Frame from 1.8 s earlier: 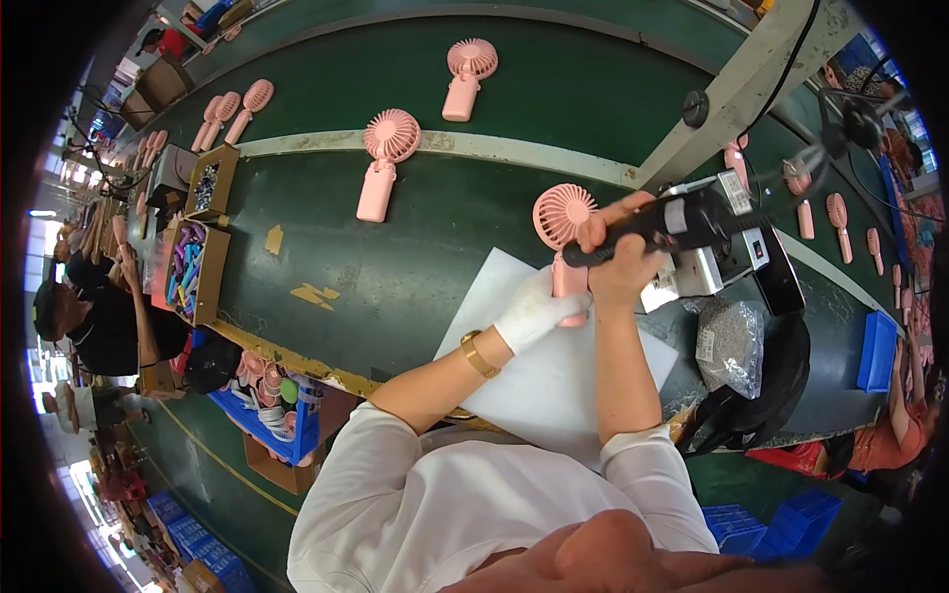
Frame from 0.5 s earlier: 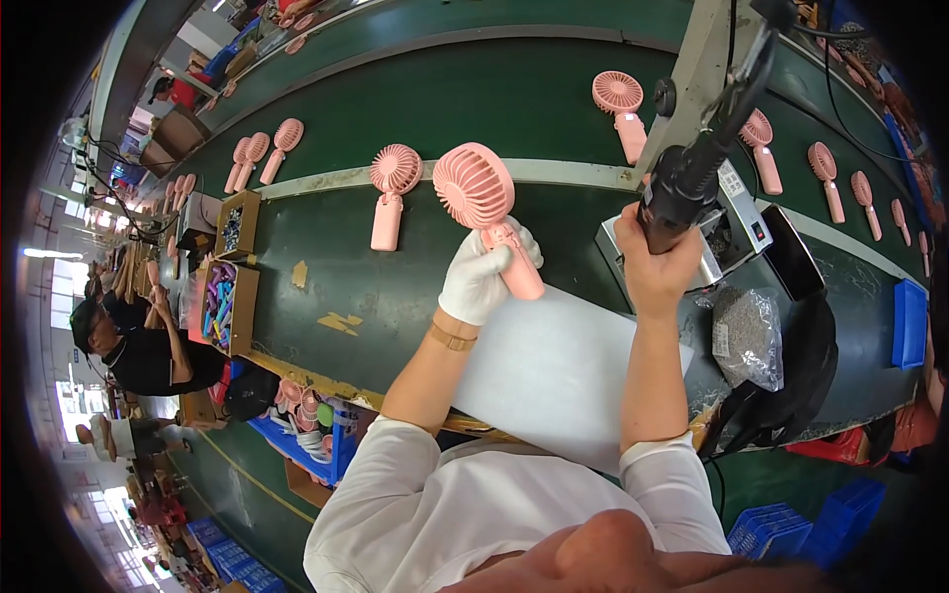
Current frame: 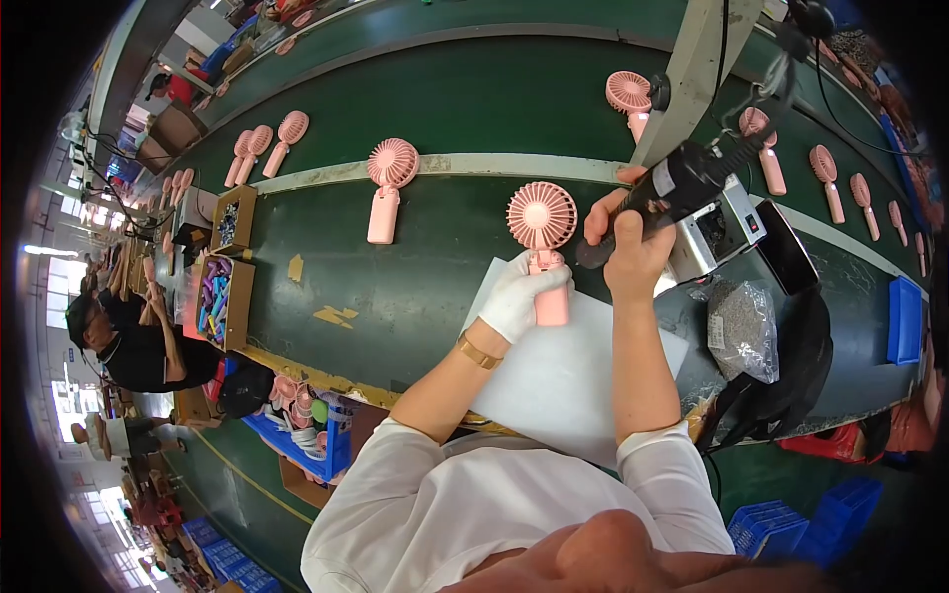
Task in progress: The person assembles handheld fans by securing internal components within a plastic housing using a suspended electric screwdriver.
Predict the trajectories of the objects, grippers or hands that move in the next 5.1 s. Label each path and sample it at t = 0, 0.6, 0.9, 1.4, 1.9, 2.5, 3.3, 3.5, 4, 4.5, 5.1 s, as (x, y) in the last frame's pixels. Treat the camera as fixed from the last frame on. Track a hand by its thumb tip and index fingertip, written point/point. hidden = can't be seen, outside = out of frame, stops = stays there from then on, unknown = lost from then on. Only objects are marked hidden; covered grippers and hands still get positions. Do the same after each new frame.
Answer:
black electric screwdriver: (667, 193) (647, 204) (588, 242) (697, 220) (658, 201) (643, 210) (696, 201) (686, 185) (682, 193) (657, 200) (639, 199)
pink handheld fan: (544, 245) (535, 239) (536, 243) (512, 268) (534, 243) (538, 242) (497, 124) (599, 86) stops
pink handheld fan: (389, 187) (389, 187) (389, 187) (389, 187) (389, 187) (389, 187) (389, 187) (389, 187) (447, 187) (542, 252) (542, 257)
left hand: (565, 272)/(559, 263) (568, 272)/(562, 262) (564, 266)/(564, 256) (582, 277)/(575, 264) (589, 297)/(579, 272) (589, 296)/(579, 283) (568, 185)/(526, 144) (459, 178)/(421, 155) (485, 211)/(468, 201) (569, 276)/(570, 267) (568, 279)/(570, 269)
right hand: (620, 210)/(619, 178) (606, 233)/(606, 183) (543, 263)/(554, 224) (643, 211)/(669, 177) (628, 220)/(627, 170) (614, 236)/(611, 184) (654, 201)/(675, 170) (637, 197)/(658, 164) (638, 203)/(661, 163) (641, 217)/(635, 166) (600, 244)/(595, 188)

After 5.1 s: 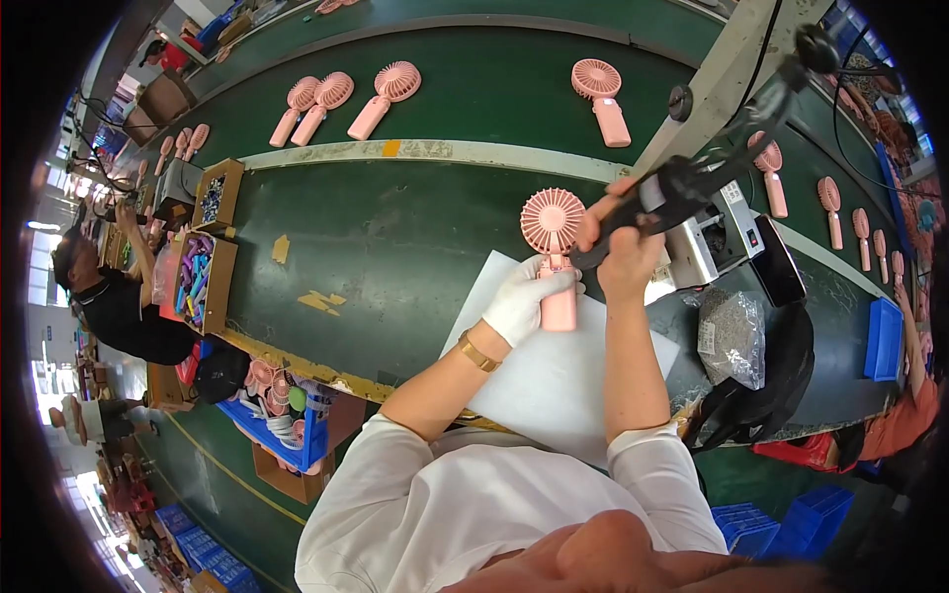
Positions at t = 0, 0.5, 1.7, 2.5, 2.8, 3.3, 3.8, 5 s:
black electric screwdriver: (655, 205) (578, 221) (652, 212) (703, 211) (695, 206) (689, 193) (673, 197) (660, 201)
pink handheld fan: (555, 252) (560, 261) (559, 248) (511, 105) stops
pink handheld fan: (385, 96) (385, 96) (385, 96) (385, 96) (459, 95) (439, 291) (459, 317) (527, 246)
left hand: (568, 276)/(570, 266) (557, 272)/(564, 256) (582, 305)/(572, 287) (504, 119)/(470, 97) (501, 121)/(490, 114) (579, 260)/(568, 254) (584, 274)/(571, 270) (563, 272)/(564, 264)
right hand: (620, 244)/(610, 189) (539, 268)/(569, 207) (626, 244)/(610, 192) (652, 215)/(672, 186) (668, 199)/(674, 176) (661, 186)/(675, 159) (667, 198)/(658, 156) (656, 229)/(629, 166)

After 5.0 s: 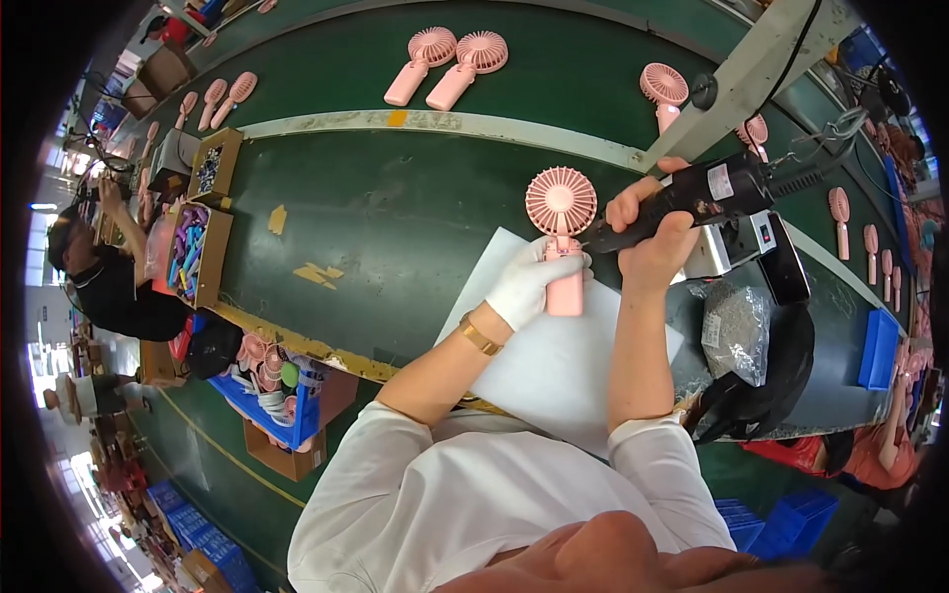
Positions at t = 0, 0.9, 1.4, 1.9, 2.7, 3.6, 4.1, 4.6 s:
black electric screwdriver: (690, 200) (714, 223) (706, 193) (681, 203) (650, 187) (660, 209) (701, 251) (732, 234)
pink handheld fan: (562, 234) (583, 235) (577, 232) (572, 232) (572, 233) (566, 230) (583, 211) (565, 230)
left hand: (579, 259)/(579, 251) (573, 263)/(572, 243) (589, 281)/(582, 259) (590, 283)/(577, 268) (586, 278)/(581, 262) (592, 281)/(579, 265) (600, 283)/(589, 247) (582, 281)/(571, 261)
right hand: (687, 229)/(659, 161) (640, 223)/(670, 184) (660, 199)/(675, 170) (664, 231)/(642, 168) (639, 230)/(610, 163) (662, 244)/(619, 176) (735, 315)/(700, 196) (718, 230)/(723, 185)

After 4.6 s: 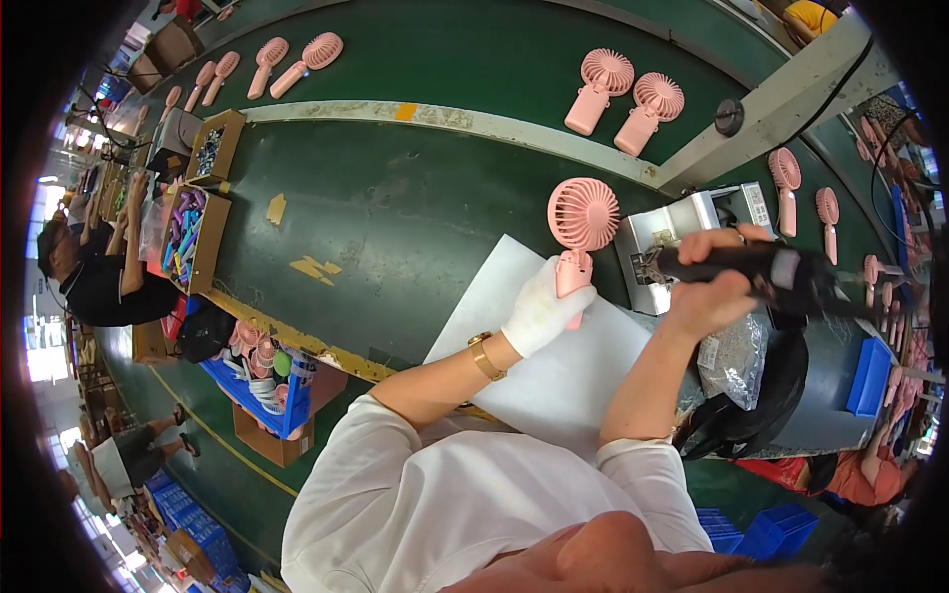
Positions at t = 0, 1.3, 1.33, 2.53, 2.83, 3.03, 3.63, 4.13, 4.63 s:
black electric screwdriver: (749, 273) (710, 271) (725, 297) (800, 436) (802, 376) (790, 309) (765, 284) (725, 226) (708, 232)
pink handheld fan: (578, 245) (574, 244) (578, 240) (658, 60) stops
pink handheld fan: (649, 111) (649, 111) (649, 111) (649, 111) (649, 111) (796, 165) (491, 164) (619, 264) (601, 250)
pink handheld fan: (599, 87) (599, 87) (599, 87) (653, 99) (679, 117) (676, 107) (409, 152) (406, 164) (406, 164)
left hand: (589, 294)/(578, 272) (588, 289)/(580, 274) (587, 288)/(580, 274) (660, 154)/(663, 150) (674, 141)/(670, 124) (667, 146)/(670, 132) (465, 191)/(450, 167) (588, 288)/(591, 260) (576, 269)/(584, 256)
right hand: (738, 272)/(745, 218) (709, 335)/(682, 226) (728, 367)/(706, 241) (807, 490)/(821, 452) (779, 443)/(818, 328) (763, 328)/(772, 243) (716, 301)/(744, 212) (691, 242)/(687, 193) (700, 266)/(670, 188)

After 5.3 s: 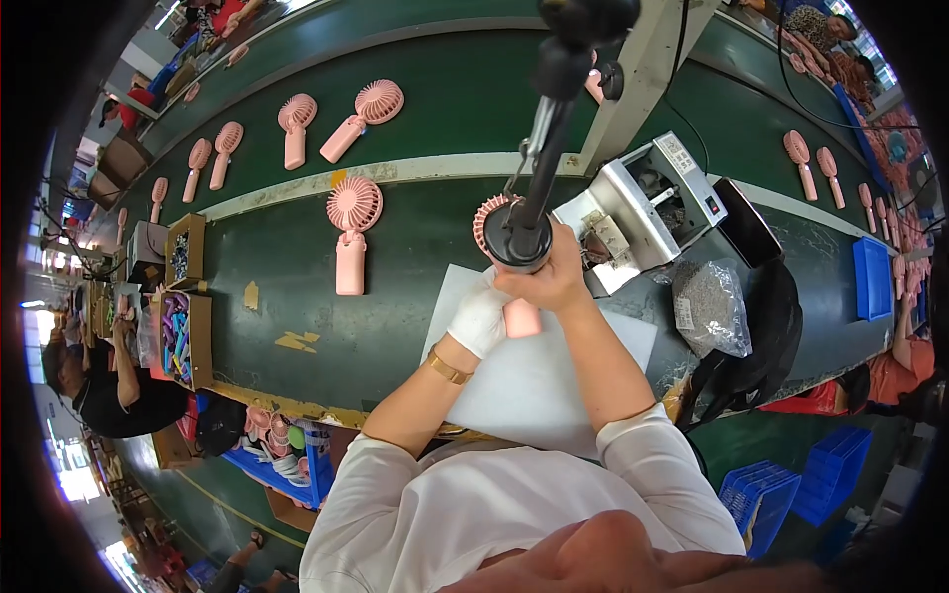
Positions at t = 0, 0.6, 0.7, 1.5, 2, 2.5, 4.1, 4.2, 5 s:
black electric screwdriver: (519, 237) (650, 179) (641, 182) (580, 203) (687, 215) (657, 183) (671, 206) (672, 202) (603, 203)
pink handheld fan: (507, 264) (512, 254) (510, 256) (496, 256) (478, 174) (574, 79) stops
pink handheld fan: (365, 117) (365, 117) (365, 117) (365, 117) (365, 117) (475, 101) (509, 251) (510, 250) (498, 254)
left hand: (515, 274)/(519, 253) (542, 295)/(536, 270) (545, 298)/(538, 273) (546, 294)/(536, 282) (533, 211)/(526, 197) (489, 146)/(466, 123) (537, 288)/(534, 268) (539, 290)/(534, 269) (550, 298)/(538, 286)
right hand: (484, 291)/(495, 225) (608, 201)/(617, 170) (594, 200)/(603, 170) (553, 240)/(540, 193) (637, 207)/(651, 168) (603, 215)/(620, 166) (596, 221)/(613, 179) (603, 215)/(620, 175) (585, 244)/(558, 184)

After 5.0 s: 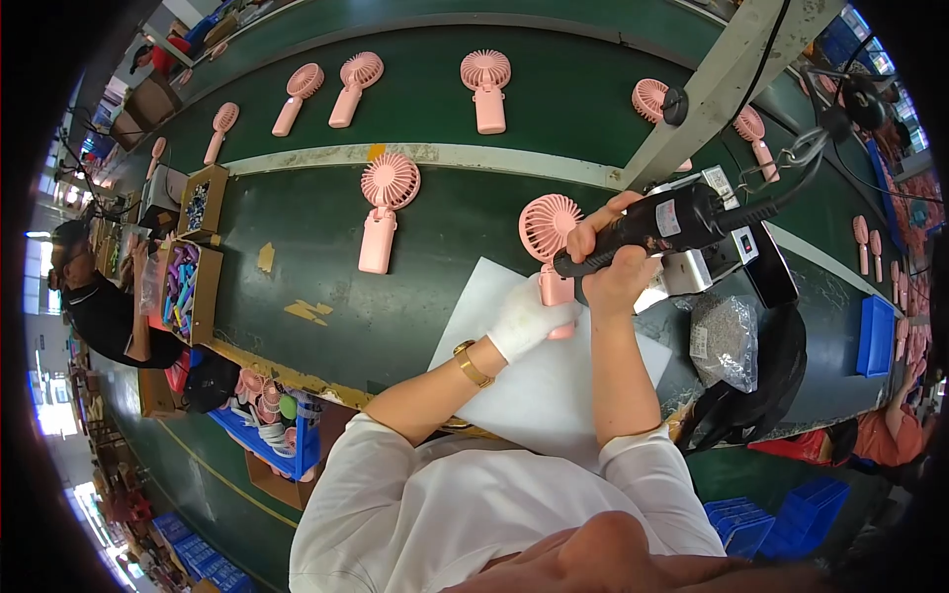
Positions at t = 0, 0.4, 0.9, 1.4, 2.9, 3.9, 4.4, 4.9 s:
black electric screwdriver: (652, 228) (636, 232) (708, 234) (692, 222) (560, 246) (644, 227) (628, 229) (696, 229)
pink handheld fan: (553, 259) (555, 263) (724, 158) stops
pink handheld fan: (486, 86) (486, 86) (486, 86) (558, 161) (542, 262) (549, 263) (546, 263) (572, 102)
left hand: (575, 307)/(563, 293) (573, 303)/(558, 288) (569, 122)/(531, 114) (565, 202)/(558, 189) (541, 284)/(546, 268) (564, 310)/(559, 295) (564, 304)/(555, 293) (539, 105)/(503, 94)
right hand: (634, 264)/(609, 201) (612, 262)/(597, 209) (653, 244)/(680, 201) (640, 232)/(659, 199) (515, 287)/(539, 226) (622, 264)/(602, 204) (603, 265)/(586, 213) (637, 236)/(673, 191)

